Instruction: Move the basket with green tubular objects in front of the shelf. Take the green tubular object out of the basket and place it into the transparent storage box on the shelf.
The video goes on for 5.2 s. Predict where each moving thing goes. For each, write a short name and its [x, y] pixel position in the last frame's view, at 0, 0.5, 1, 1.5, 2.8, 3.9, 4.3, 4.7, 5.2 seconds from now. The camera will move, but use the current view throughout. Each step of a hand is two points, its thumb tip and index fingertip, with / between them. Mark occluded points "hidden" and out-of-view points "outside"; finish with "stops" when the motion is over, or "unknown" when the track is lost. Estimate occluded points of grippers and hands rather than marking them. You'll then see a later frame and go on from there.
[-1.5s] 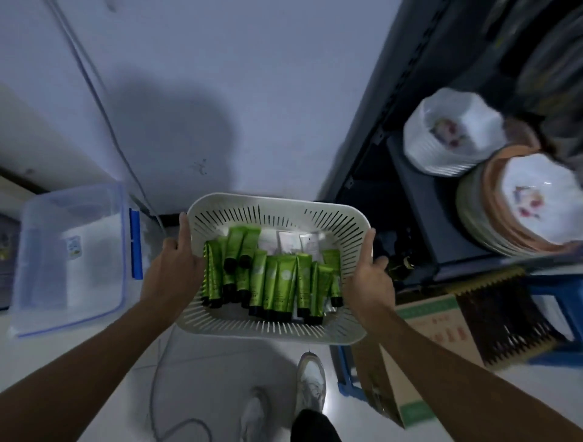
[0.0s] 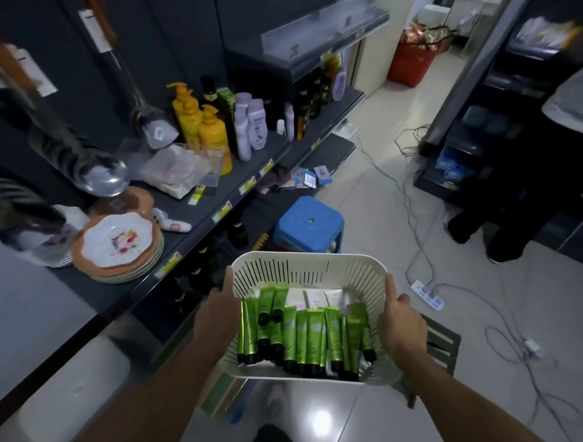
white slotted plastic basket: [308, 317] [319, 220] [315, 172] stops
green tube with black cap: hidden hidden hidden hidden [313, 207] outside outside outside outside
green tube with black cap: hidden hidden hidden hidden [319, 199] outside outside outside outside
left hand: [231, 297]/[224, 263] [256, 226]/[246, 203] [273, 205]/[254, 187] [287, 212]/[266, 197] [306, 203]/[299, 193] outside outside outside outside
right hand: [388, 319]/[395, 272] [375, 210]/[373, 180] [343, 156]/[331, 138] [331, 162]/[318, 146] [315, 192]/[309, 190] outside outside outside outside

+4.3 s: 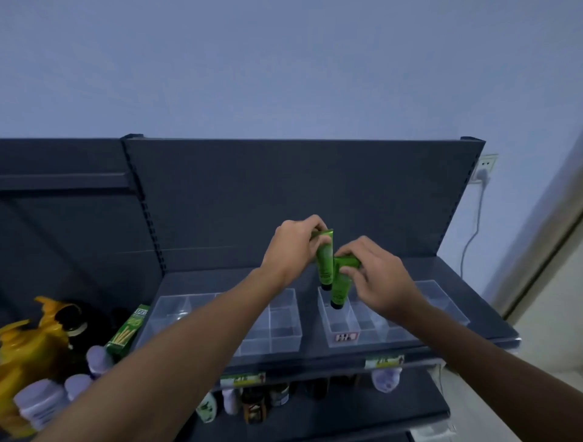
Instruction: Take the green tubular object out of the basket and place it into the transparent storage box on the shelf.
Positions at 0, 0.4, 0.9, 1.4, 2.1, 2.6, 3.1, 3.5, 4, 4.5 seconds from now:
green tube with black cap: [325, 260] [328, 271] [329, 278] [332, 280] [334, 276] stops
left hand: [327, 236]/[322, 235] [326, 252]/[331, 249] [328, 261]/[334, 259] [334, 255]/[334, 267] [278, 268]/[279, 263] [91, 396]/[92, 381] outside outside outside outside
right hand: [345, 266]/[340, 257] [344, 269]/[340, 259] [341, 273]/[336, 263] [338, 285]/[332, 272] [311, 283]/[303, 271] [132, 388]/[133, 372] outside outside outside outside/[91, 440]

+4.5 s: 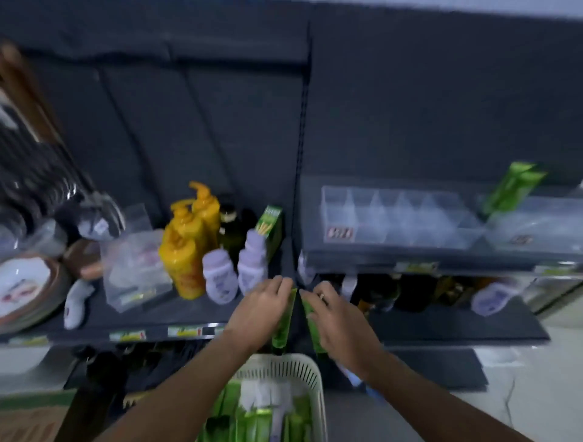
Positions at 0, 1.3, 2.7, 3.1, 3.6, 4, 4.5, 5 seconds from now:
green tube with black cap: [284, 321] [525, 201] [518, 203] [522, 199] stops
green tube with black cap: [314, 326] [574, 202] [534, 217] [537, 213] stops
left hand: [266, 318]/[282, 299] [556, 171]/[555, 170] [534, 171]/[527, 179] [479, 175]/[470, 178] [305, 266]/[296, 261] [237, 373]/[238, 362] [228, 418]/[229, 385] [235, 441]/[239, 390]
right hand: [314, 319]/[304, 291] outside [546, 201]/[547, 188] [503, 177]/[501, 169] [337, 255]/[336, 245] [267, 359]/[267, 345] [256, 433]/[260, 407] [256, 441]/[264, 414]

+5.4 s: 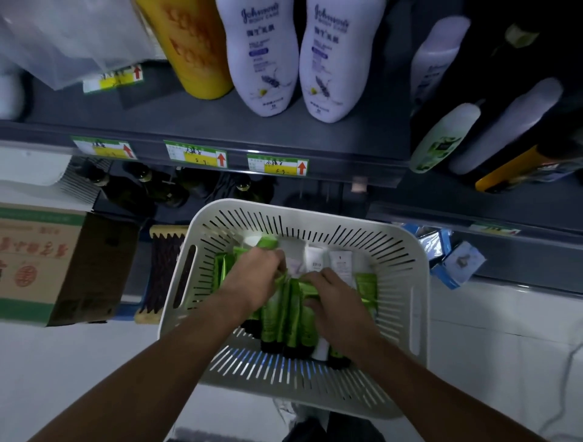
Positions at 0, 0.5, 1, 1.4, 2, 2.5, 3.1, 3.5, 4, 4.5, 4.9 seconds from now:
green tube with black cap: [271, 308] [368, 217] hidden hidden hidden hidden hidden hidden hidden hidden hidden
green tube with black cap: [309, 314] [468, 195] hidden hidden hidden hidden hidden hidden hidden hidden hidden
left hand: [268, 280]/[281, 269] [339, 178]/[365, 141] unknown
right hand: [306, 301]/[300, 277] [447, 188]/[438, 128] unknown

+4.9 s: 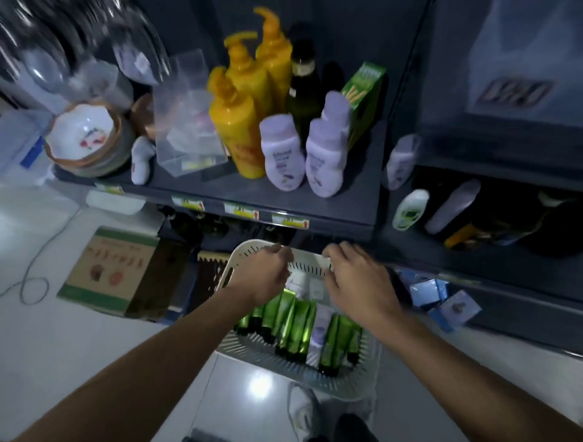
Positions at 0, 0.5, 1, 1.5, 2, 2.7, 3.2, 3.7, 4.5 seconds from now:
green tube with black cap: hidden hidden [286, 284] [280, 286] [402, 248] hidden hidden hidden hidden
green tube with black cap: hidden [288, 325] [287, 326] [311, 313] [446, 244] hidden hidden hidden hidden
left hand: [285, 267]/[291, 258] [275, 279]/[274, 263] [287, 288]/[284, 274] [278, 294]/[282, 275] [408, 210]/[387, 196] unknown
right hand: [327, 272]/[327, 261] [311, 317]/[298, 300] [284, 307]/[291, 303] [312, 310]/[309, 300] [455, 206]/[439, 192] unknown

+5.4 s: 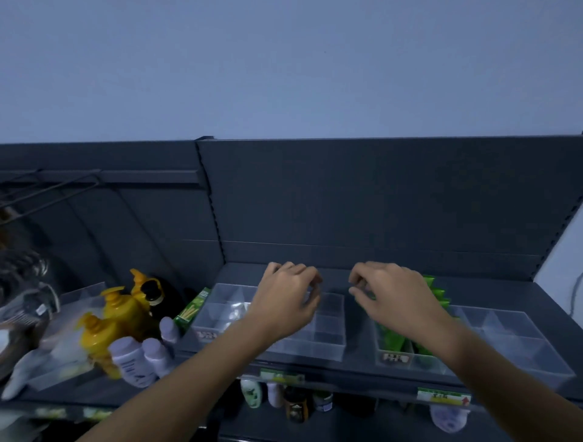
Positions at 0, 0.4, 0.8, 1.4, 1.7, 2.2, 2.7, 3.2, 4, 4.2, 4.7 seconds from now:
green tube with black cap: hidden hidden outside outside outside outside outside [113, 362] [470, 288] [520, 279] [490, 273]
green tube with black cap: hidden hidden outside outside outside outside outside [127, 377] [499, 324] [547, 306] [518, 279]
left hand: [319, 288]/[319, 282] [143, 341]/[154, 331] [73, 422]/[82, 411] outside outside outside outside/[123, 427] [153, 328]/[165, 321] [447, 247]/[447, 246] [490, 237]/[487, 238] [465, 250]/[468, 249]
right hand: [351, 286]/[355, 285] [183, 328]/[189, 309] [96, 406]/[103, 385] outside outside outside outside/[137, 429] [160, 344]/[165, 334] [472, 298]/[478, 286] [516, 285]/[523, 273] [499, 269]/[505, 261]

